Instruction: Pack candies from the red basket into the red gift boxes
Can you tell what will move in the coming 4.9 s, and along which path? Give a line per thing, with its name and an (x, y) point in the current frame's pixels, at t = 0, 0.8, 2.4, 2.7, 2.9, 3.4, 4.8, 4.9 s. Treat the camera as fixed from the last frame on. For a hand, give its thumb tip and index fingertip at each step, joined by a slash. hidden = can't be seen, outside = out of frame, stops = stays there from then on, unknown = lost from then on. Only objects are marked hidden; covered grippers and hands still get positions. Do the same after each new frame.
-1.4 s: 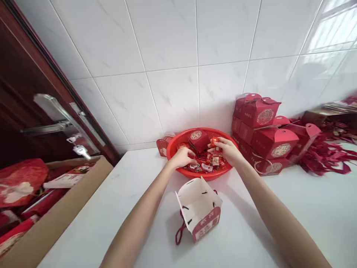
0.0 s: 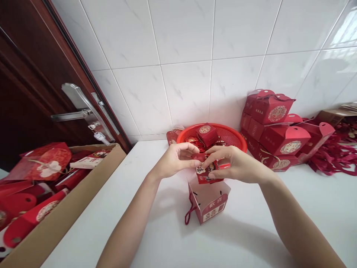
red gift box with cord handles and white label: (209, 201) (209, 201) (202, 194) (202, 196) (203, 197) (203, 196) (214, 197) (219, 200)
small red and white wrapped candies: (200, 167) (200, 198) hidden hidden hidden hidden hidden hidden
left hand: (204, 164)/(199, 155) (196, 181)/(199, 184) (196, 186)/(197, 168) (199, 182)/(192, 183) (202, 192)/(191, 188) (199, 199)/(197, 184) (213, 189)/(215, 173) (211, 196)/(220, 190)
right hand: (208, 176)/(202, 172) (219, 162)/(212, 166) (276, 171)/(266, 175) (206, 191)/(212, 185) (207, 190)/(214, 184) (209, 197)/(219, 185) (237, 199)/(232, 185) (232, 223)/(222, 178)

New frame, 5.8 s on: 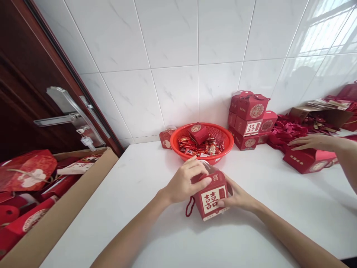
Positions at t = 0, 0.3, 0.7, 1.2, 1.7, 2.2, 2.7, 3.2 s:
red gift box with cord handles and white label: (211, 194) (211, 181) (237, 160) (232, 124) (220, 118) (213, 140) (173, 135) (127, 144)
left hand: (210, 178)/(205, 181) (203, 153)/(194, 161) (217, 144)/(207, 157) (225, 141)/(225, 139) (221, 145)/(218, 140) (207, 134)/(207, 134) (159, 126)/(161, 124) (142, 148)/(142, 141)
right hand: (218, 204)/(208, 169) (235, 197)/(211, 170) (260, 155)/(247, 150) (234, 113)/(237, 110) (214, 108)/(220, 105) (226, 142)/(221, 135) (227, 148)/(217, 145) (225, 151)/(218, 151)

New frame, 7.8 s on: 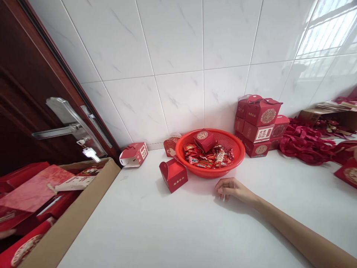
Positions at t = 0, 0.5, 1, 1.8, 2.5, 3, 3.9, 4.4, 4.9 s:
red gift box with rounded flaps and gold emblem: (174, 176) (174, 176) (170, 176) (177, 182) (186, 193) (199, 206) (205, 203) (211, 200) (209, 199)
right hand: (217, 191)/(216, 193) (215, 194)/(216, 196) (173, 182)/(168, 169) (182, 204)/(172, 191) (193, 201)/(190, 198) (214, 238)/(216, 233) (216, 211)/(217, 194) (225, 145)/(224, 147) (219, 160)/(211, 148)

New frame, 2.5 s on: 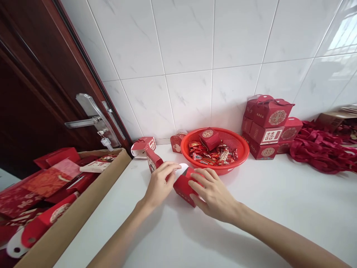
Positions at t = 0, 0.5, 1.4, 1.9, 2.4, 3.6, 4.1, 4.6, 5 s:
red gift box with rounded flaps and gold emblem: (186, 185) (197, 198) (204, 197) (209, 194) stops
left hand: (174, 170)/(182, 169) (190, 177)/(189, 180) (190, 198)/(194, 173) (190, 185)/(193, 166) (201, 153)/(204, 153) (216, 164)/(217, 158) (215, 164)/(219, 155) (215, 160)/(213, 158) (216, 141)/(216, 144)
right hand: (192, 192)/(189, 190) (207, 226)/(210, 223) (213, 205)/(216, 190) (228, 144)/(227, 146) (222, 159)/(216, 147) (221, 141)/(221, 137) (221, 142)/(221, 136) (221, 132)/(229, 136) (224, 130)/(226, 133)

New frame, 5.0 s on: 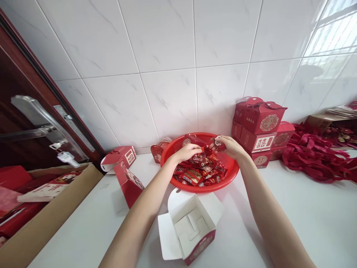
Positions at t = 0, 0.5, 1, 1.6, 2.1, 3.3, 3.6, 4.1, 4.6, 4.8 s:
small red and orange wrapped candies: hidden hidden hidden hidden hidden hidden hidden hidden (202, 159) (201, 151)
left hand: (203, 151)/(203, 154) (202, 144)/(203, 151) (206, 151)/(203, 160) (204, 165)/(207, 156) (205, 166)/(209, 156) (204, 171)/(204, 171) (204, 176)/(207, 172) (198, 176)/(203, 169) (201, 163)/(204, 161) (202, 151)/(205, 149)
right hand: (212, 138)/(214, 142) (206, 138)/(209, 141) (207, 143)/(211, 145) (208, 142)/(211, 144) (210, 140)/(212, 142) (213, 134)/(215, 138) (211, 138)/(215, 136) stops

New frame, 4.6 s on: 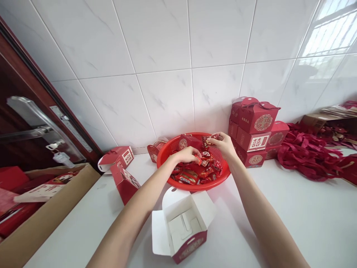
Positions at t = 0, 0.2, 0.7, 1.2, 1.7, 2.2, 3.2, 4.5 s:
red gift box with rounded flaps and gold emblem: (184, 226) (184, 226) (184, 226) (184, 226) (184, 226) (192, 230) (193, 225) (193, 225)
dark red snack packet with gold characters: (208, 142) (208, 141) (204, 140) (203, 154) (194, 181) (191, 231) stops
small red and orange wrapped candies: (198, 159) (196, 151) (182, 182) (176, 245) (176, 245) hidden hidden hidden
left hand: (198, 162)/(201, 161) (198, 151)/(201, 149) (189, 171)/(194, 169) (194, 194)/(197, 197) (168, 216)/(173, 211) (167, 236)/(175, 218) (185, 182)/(192, 180) (190, 179)/(193, 179)
right hand: (206, 139)/(213, 138) (206, 138)/(210, 136) (201, 139)/(202, 138) (196, 158)/(197, 149) (185, 185)/(183, 169) (205, 214)/(198, 203) (203, 166)/(202, 165) (202, 164)/(199, 164)

